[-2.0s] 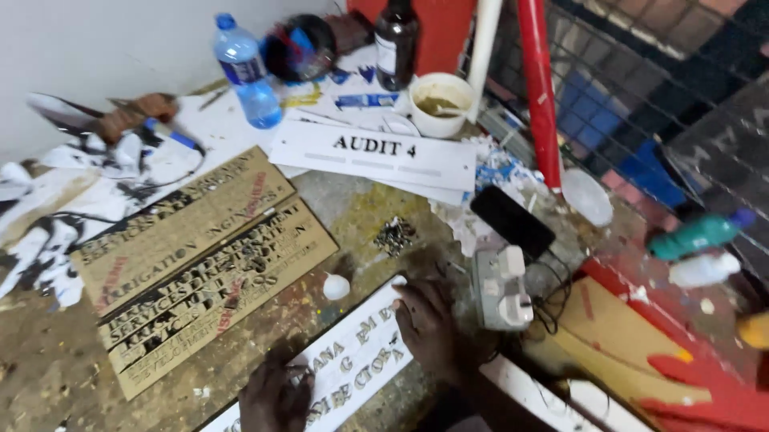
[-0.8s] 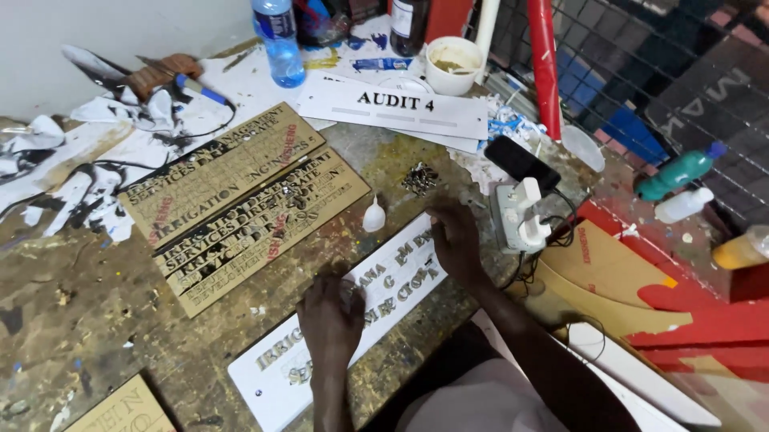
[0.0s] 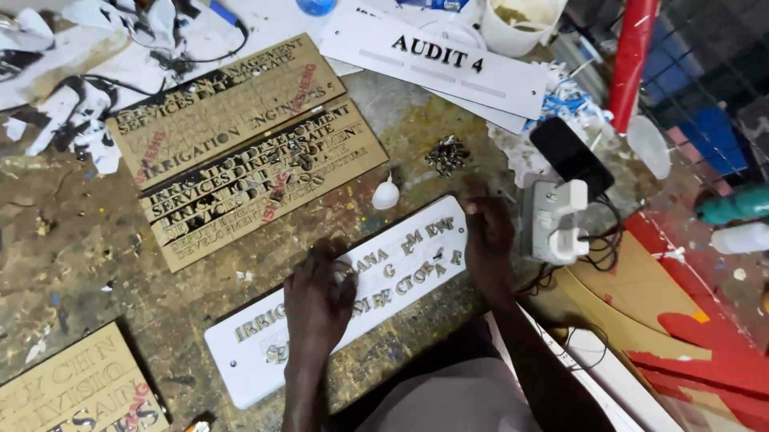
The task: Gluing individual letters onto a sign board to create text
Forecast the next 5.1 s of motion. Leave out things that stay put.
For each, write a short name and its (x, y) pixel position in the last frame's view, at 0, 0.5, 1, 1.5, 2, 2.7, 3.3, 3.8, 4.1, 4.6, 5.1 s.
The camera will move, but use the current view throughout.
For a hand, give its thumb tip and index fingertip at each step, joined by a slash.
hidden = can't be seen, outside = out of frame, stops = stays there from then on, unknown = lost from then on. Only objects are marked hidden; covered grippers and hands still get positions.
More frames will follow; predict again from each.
small white glue bottle: (384, 194) (384, 194) (384, 194) (384, 194) (384, 194) (384, 194) (384, 194) (384, 194) (384, 194) (384, 194) (436, 184)
cut-out letter G: (388, 270) (388, 270) (388, 270) (388, 270) (388, 270) (388, 270) (388, 270) (388, 270) (384, 268) (377, 265) (374, 262)
left hand: (351, 276)/(347, 250) (356, 279)/(348, 270) (359, 276)/(347, 268) (355, 277)/(347, 268) (353, 280)/(346, 266) (355, 275)/(343, 256) (360, 273)/(350, 257) (375, 286)/(369, 276) (389, 284)/(381, 276) (381, 272)/(377, 259) (376, 271)/(374, 255)
right hand: (473, 209)/(467, 210) (483, 200)/(471, 212) (477, 198)/(467, 213) (472, 204)/(465, 214) (469, 202)/(463, 216) (464, 206)/(455, 210) (464, 206)/(452, 210) (462, 206)/(450, 209) (462, 206)/(452, 210) (412, 199)/(412, 165) (434, 199)/(431, 167)

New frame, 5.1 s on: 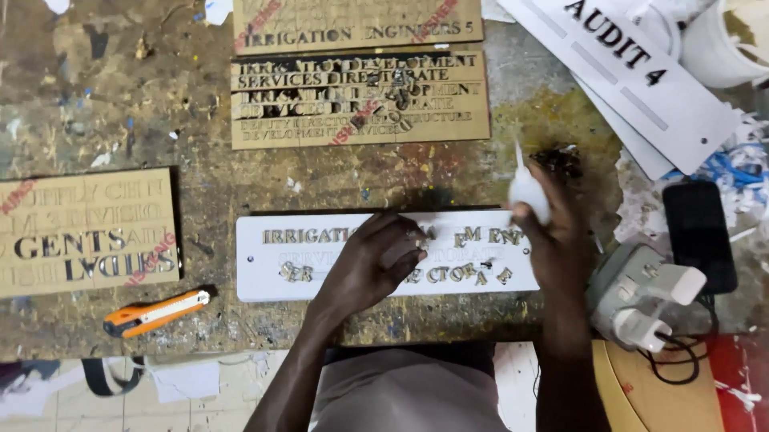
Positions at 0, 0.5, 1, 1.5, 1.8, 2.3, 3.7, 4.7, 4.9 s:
small white glue bottle: (527, 194) (543, 242) (529, 246) (528, 246) (527, 245) (526, 246) (518, 246) (525, 244) (527, 243)
left hand: (418, 253)/(425, 237) (423, 246)/(426, 231) (425, 245)/(424, 234) (421, 240)/(425, 224) stops
right hand: (516, 209)/(532, 172) (550, 244)/(550, 236) (530, 246)/(532, 241) (524, 247)/(529, 244) (523, 247)/(528, 243) (522, 246)/(528, 243) (512, 250)/(519, 243) (518, 246)/(527, 238) (518, 245)/(527, 239)

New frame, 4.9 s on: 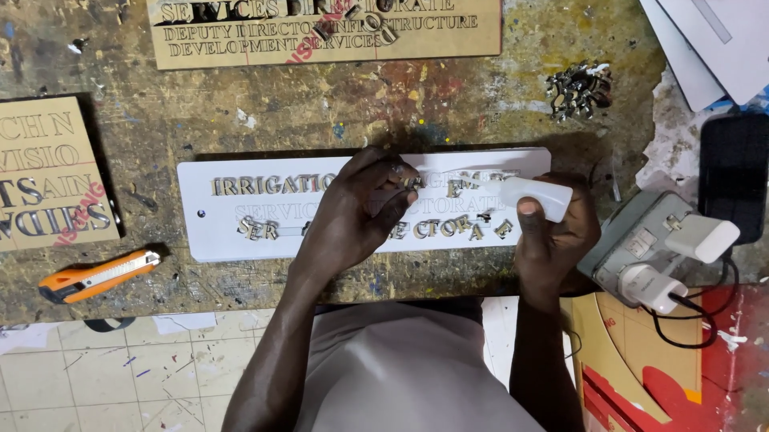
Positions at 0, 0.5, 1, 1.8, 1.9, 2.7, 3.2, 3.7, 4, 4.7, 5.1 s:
small white glue bottle: (537, 197) (535, 198) (573, 178) (527, 95) stops
cut-out letter G: (412, 182) (413, 182) (412, 190) (436, 191) (441, 199) (443, 197) (436, 182) stops
left hand: (412, 194)/(413, 174) (415, 196)/(412, 183) (414, 201)/(415, 176) (435, 206)/(432, 187) (437, 211)/(435, 196) (437, 211)/(435, 196) (424, 195)/(428, 170) (427, 199)/(431, 175) (427, 191)/(430, 177) stops
right hand: (527, 200)/(536, 190) (527, 199)/(538, 192) (552, 184)/(590, 167) (482, 185)/(493, 163) (453, 206)/(448, 188) (457, 202)/(452, 184) (444, 188)/(445, 174) (442, 187)/(440, 172) stops

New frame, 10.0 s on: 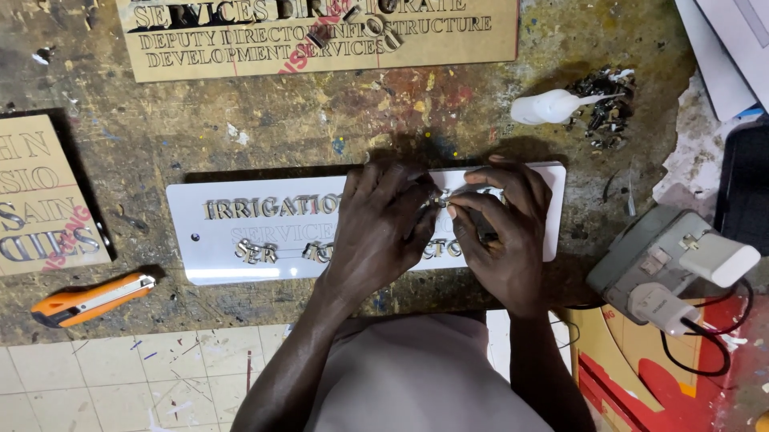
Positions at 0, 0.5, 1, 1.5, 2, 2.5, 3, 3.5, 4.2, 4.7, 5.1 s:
left hand: (431, 208)/(435, 197) (434, 209)/(436, 196) (433, 211)/(435, 196) (423, 216)/(436, 202) (434, 211)/(437, 204) (434, 210)/(440, 202) (441, 212)/(444, 197) (442, 208)/(444, 197) (425, 199)/(438, 193) (404, 217)/(415, 205) (399, 214)/(411, 211)
right hand: (453, 203)/(448, 202) (453, 203)/(449, 202) (451, 204)/(449, 203) (461, 202)/(452, 202) (459, 205)/(451, 202) (457, 205)/(451, 202) (454, 206)/(451, 205) (453, 204)/(450, 204) (465, 203)/(454, 203) (475, 218)/(460, 212) (461, 211)/(457, 205)

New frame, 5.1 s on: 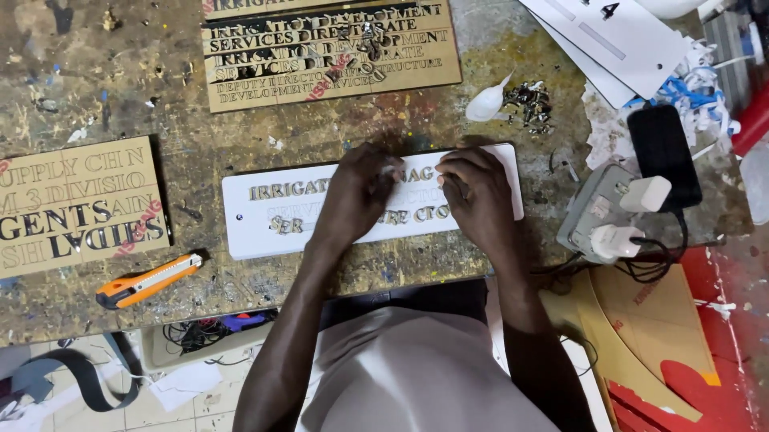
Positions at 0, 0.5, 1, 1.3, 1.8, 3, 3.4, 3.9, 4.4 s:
left hand: (394, 176)/(402, 172) (422, 186)/(425, 169) (426, 181)/(427, 172) (423, 186)/(425, 170) (422, 181)/(421, 168) (420, 174)/(422, 167) (423, 162)/(426, 149) (430, 157)/(429, 153) (430, 158)/(428, 154)
right hand: (442, 181)/(438, 175) (434, 182)/(435, 177) (440, 182)/(434, 178) (445, 183)/(433, 176) (437, 187)/(433, 179) (437, 172)/(429, 166) (440, 164)/(433, 154) (444, 168)/(439, 155) (443, 170)/(439, 156)

